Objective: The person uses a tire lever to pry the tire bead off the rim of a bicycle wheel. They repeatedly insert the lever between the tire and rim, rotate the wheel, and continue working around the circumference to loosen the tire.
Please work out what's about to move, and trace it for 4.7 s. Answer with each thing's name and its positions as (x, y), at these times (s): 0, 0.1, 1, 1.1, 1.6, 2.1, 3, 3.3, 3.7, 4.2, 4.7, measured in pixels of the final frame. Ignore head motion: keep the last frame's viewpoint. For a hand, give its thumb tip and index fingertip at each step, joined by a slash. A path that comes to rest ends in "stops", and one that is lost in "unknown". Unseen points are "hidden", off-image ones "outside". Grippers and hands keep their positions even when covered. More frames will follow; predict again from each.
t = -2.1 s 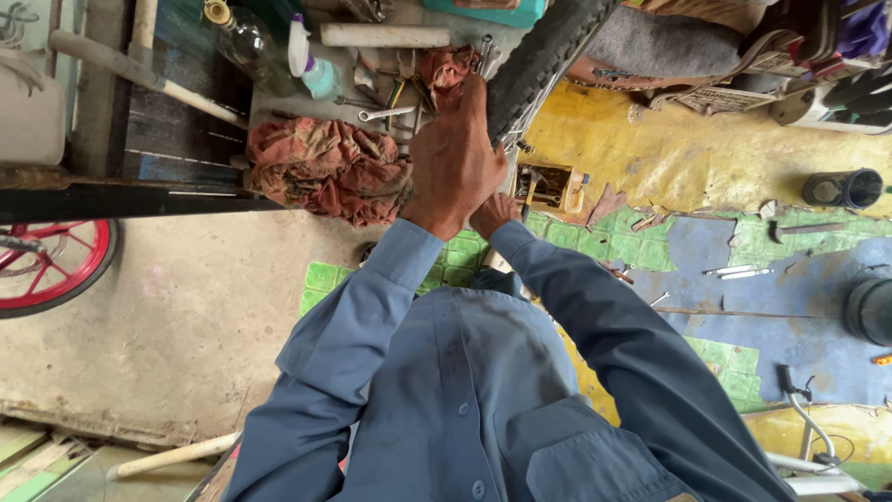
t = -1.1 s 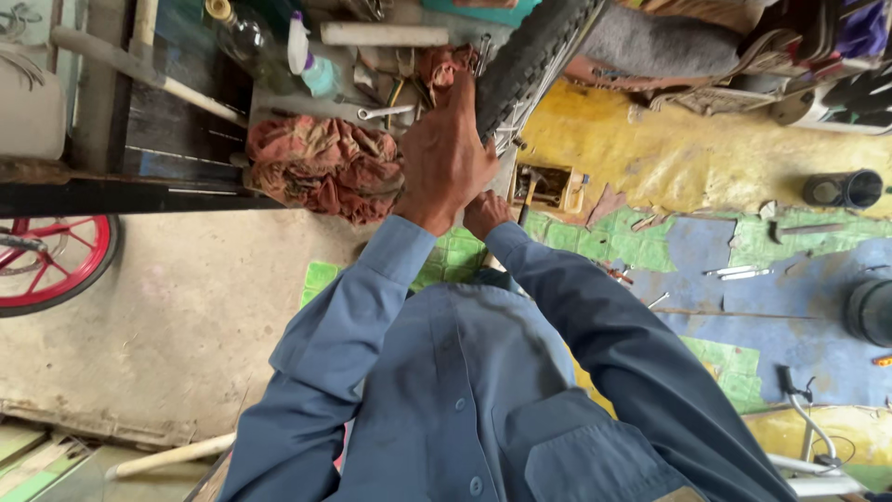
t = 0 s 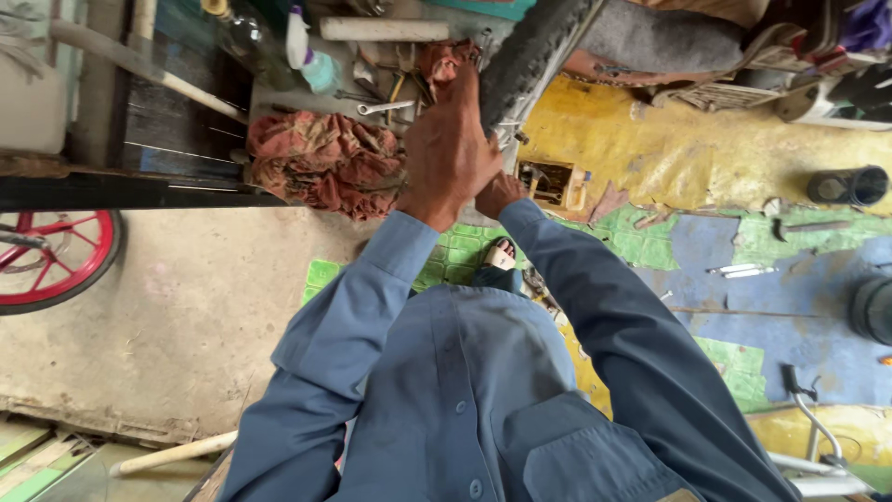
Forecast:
spoked bicycle wheel with knobby black tire: (519, 78) (517, 79) (493, 94) (493, 94) (494, 94) (491, 97) (481, 98) (497, 95) (468, 82) (479, 86) (507, 72)
yellow-handled tire lever: hidden hidden (459, 206) (463, 200) (461, 203) (469, 193) (464, 182) (467, 181) (456, 187) (446, 202) (453, 199)
left hand: (494, 133)/(470, 70) (493, 132)/(471, 78) (461, 105)/(436, 51) (462, 103)/(437, 51) (463, 103)/(439, 55) (460, 107)/(434, 50) (451, 99)/(427, 58) (485, 99)/(451, 33) (432, 146)/(399, 120) (451, 93)/(428, 38) (483, 130)/(456, 52)
right hand: (467, 184)/(465, 177) (463, 185)/(462, 180) (461, 204)/(463, 206) (463, 204)/(466, 207) (459, 203)/(464, 207) (473, 191)/(475, 192) (459, 177)/(460, 177) (461, 175)/(463, 175) (453, 184)/(448, 183) (438, 200)/(437, 198) (440, 195)/(440, 195)

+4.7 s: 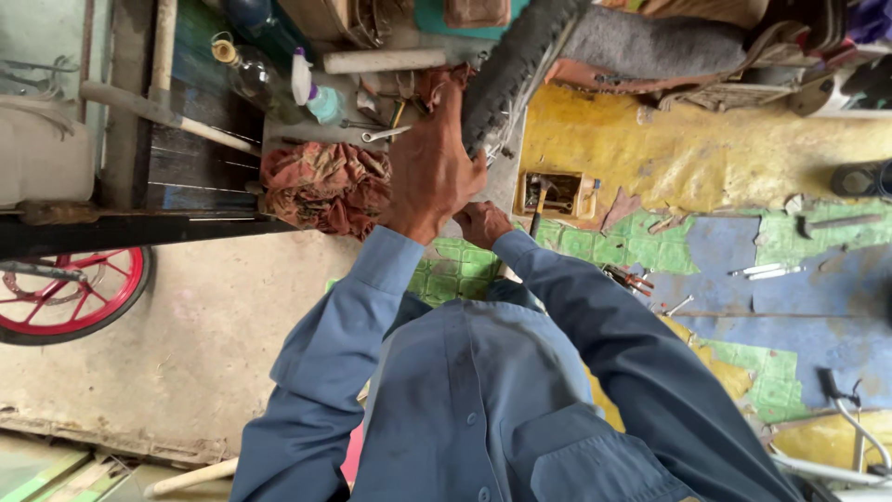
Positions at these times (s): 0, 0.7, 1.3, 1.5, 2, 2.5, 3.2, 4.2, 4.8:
spoked bicycle wheel with knobby black tire: (500, 95) (501, 99) (512, 100) (491, 100) (487, 108) (481, 109) (485, 108) (494, 103) (498, 100)
yellow-handled tire lever: (460, 216) (457, 222) (455, 227) (454, 229) (446, 226) (450, 222) (448, 234) (459, 224) (460, 218)
left hand: (481, 151)/(450, 79) (486, 158)/(455, 89) (489, 171)/(461, 106) (471, 150)/(443, 90) (471, 139)/(440, 76) (462, 129)/(432, 71) (467, 124)/(439, 74) (481, 141)/(450, 78) (482, 148)/(451, 83)
right hand: (446, 213)/(446, 212) (437, 215)/(430, 207) (443, 211)/(450, 211) (446, 221)/(455, 225) (446, 221)/(453, 227) (447, 224)/(453, 230) (447, 231)/(453, 239) (454, 219)/(459, 221) (453, 213)/(457, 220)

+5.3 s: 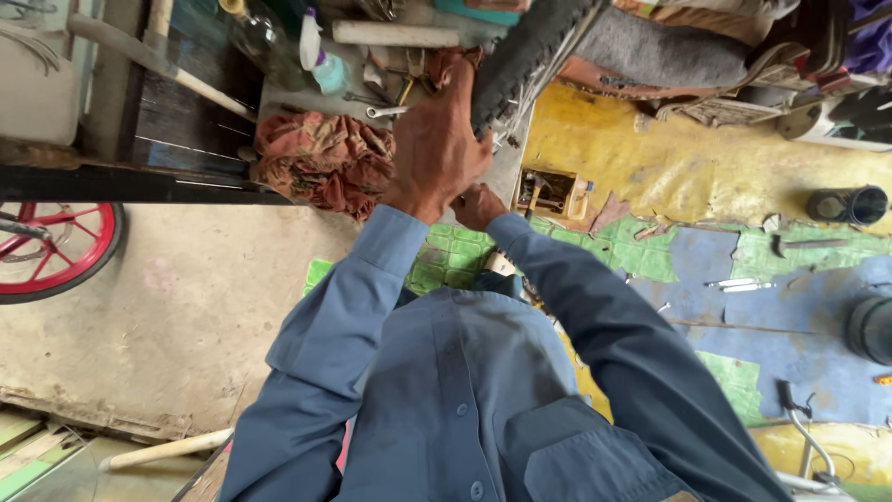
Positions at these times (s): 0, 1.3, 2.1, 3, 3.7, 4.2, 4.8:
right hand: (443, 196)/(450, 200) (443, 202)/(448, 205) (442, 198)/(436, 191) (442, 197)/(439, 194) (448, 196)/(449, 195) (441, 195)/(437, 185) (443, 204)/(453, 212)

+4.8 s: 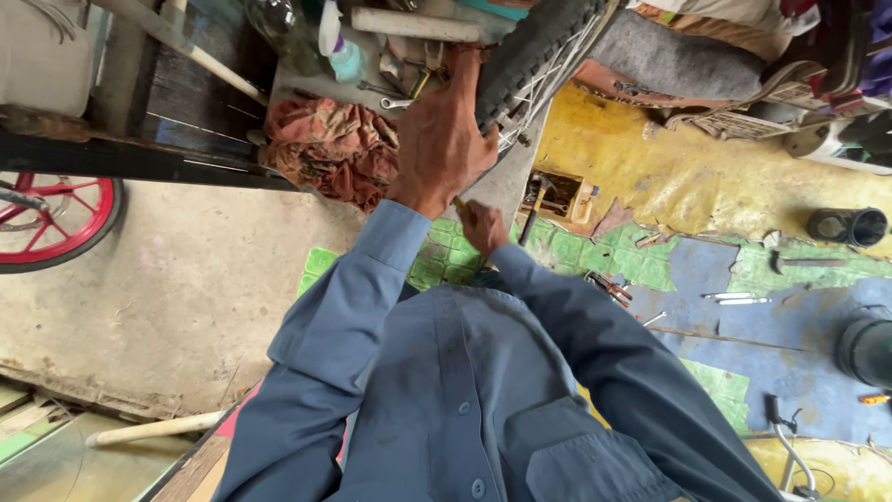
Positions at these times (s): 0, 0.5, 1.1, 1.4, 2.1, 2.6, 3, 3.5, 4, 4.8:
spoked bicycle wheel with knobby black tire: (517, 81) (520, 89) (528, 88) (527, 89) (519, 94) (516, 94) (504, 93) (506, 90) stops
left hand: (494, 124)/(472, 52) (499, 122)/(477, 49) (505, 130)/(484, 59) (505, 132)/(485, 62) (495, 132)/(475, 58) (493, 140)/(472, 66) (479, 127)/(453, 66) (482, 128)/(456, 57) (486, 131)/(459, 61) (487, 129)/(465, 63)
right hand: (450, 201)/(460, 209) (452, 214)/(459, 222) (451, 216)/(456, 222) (452, 214)/(457, 215) (455, 214)/(460, 212) (445, 206)/(452, 216) (447, 195)/(454, 205) (452, 214)/(450, 194) stops

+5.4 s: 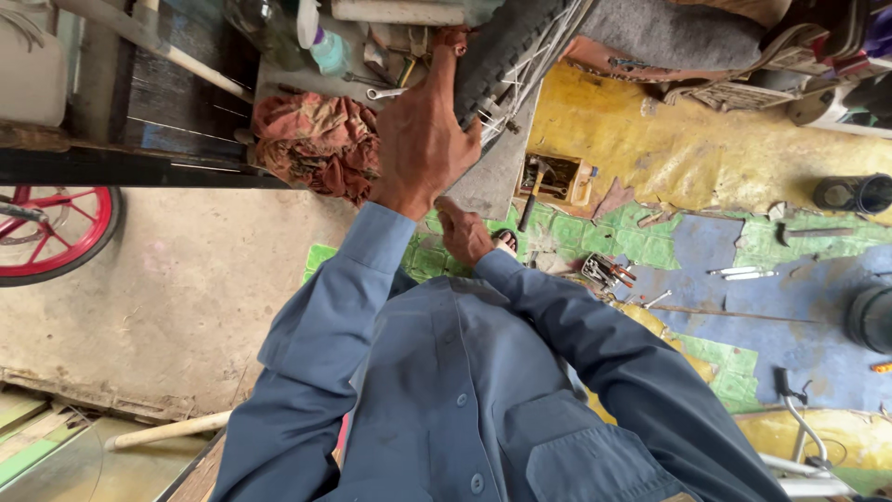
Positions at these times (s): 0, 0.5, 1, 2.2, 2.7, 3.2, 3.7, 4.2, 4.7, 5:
spoked bicycle wheel with knobby black tire: (496, 72) (497, 70) (496, 74) (494, 76) (491, 76) (478, 74) (488, 73) stops
yellow-handled tire lever: (438, 204) (439, 204) (435, 208) (468, 177) (465, 176) (466, 180) (460, 184) (457, 193) (450, 196) (462, 181)
left hand: (475, 117)/(447, 50) (474, 118)/(447, 51) (475, 116)/(444, 44) (475, 114)/(448, 56) (467, 100)/(435, 38) (448, 70)/outside (467, 83)/(431, 17) (471, 87)/(441, 29) (470, 84)/(437, 28) (467, 96)/(437, 36)
right hand: (440, 210)/(434, 196) (442, 215)/(437, 200) (442, 220)/(437, 204) (457, 177)/(452, 167) (458, 178)/(457, 166) (453, 179)/(453, 173) (452, 185)/(452, 180) (453, 193)/(453, 189) (450, 194)/(449, 189) (455, 182)/(455, 176)

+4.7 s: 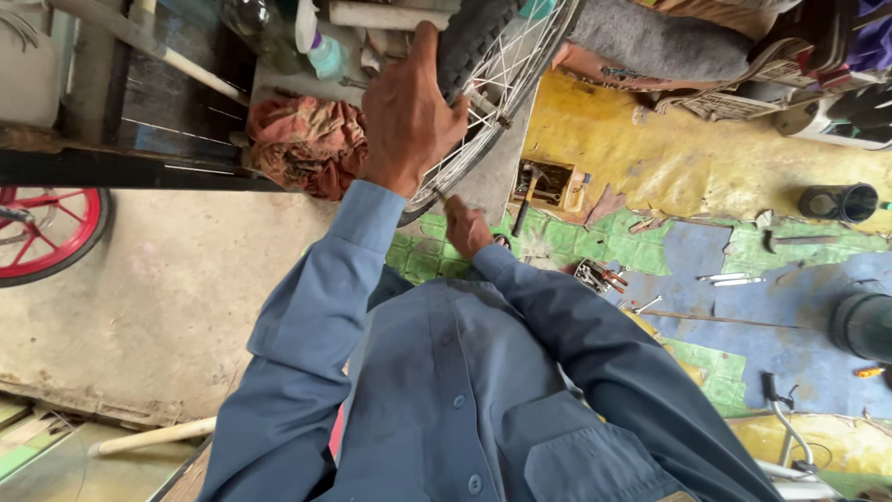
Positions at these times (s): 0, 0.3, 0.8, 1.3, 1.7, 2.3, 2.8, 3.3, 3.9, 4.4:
spoked bicycle wheel with knobby black tire: (484, 86) (485, 83) (501, 76) (512, 77) (510, 81) (491, 76) (496, 73) (508, 67) (515, 75) (520, 78)
yellow-handled tire lever: (445, 201) (457, 187) hidden hidden hidden (453, 190) hidden hidden hidden hidden
left hand: (466, 91)/(435, 36) (463, 103)/(434, 43) (481, 131)/(449, 57) (486, 143)/(459, 75) (488, 146)/(461, 74) (468, 114)/(442, 57) (473, 117)/(447, 56) (482, 127)/(450, 55) (480, 144)/(459, 79) (483, 159)/(458, 99)
right hand: (445, 199)/(444, 194) (450, 187)/(450, 181) (453, 192)/(454, 179) (445, 185)/(437, 170) (458, 187)/(453, 179) (450, 186)/(452, 184) (452, 181)/(453, 174) (469, 190)/(470, 182) (447, 190)/(446, 187) (447, 193)/(455, 173)

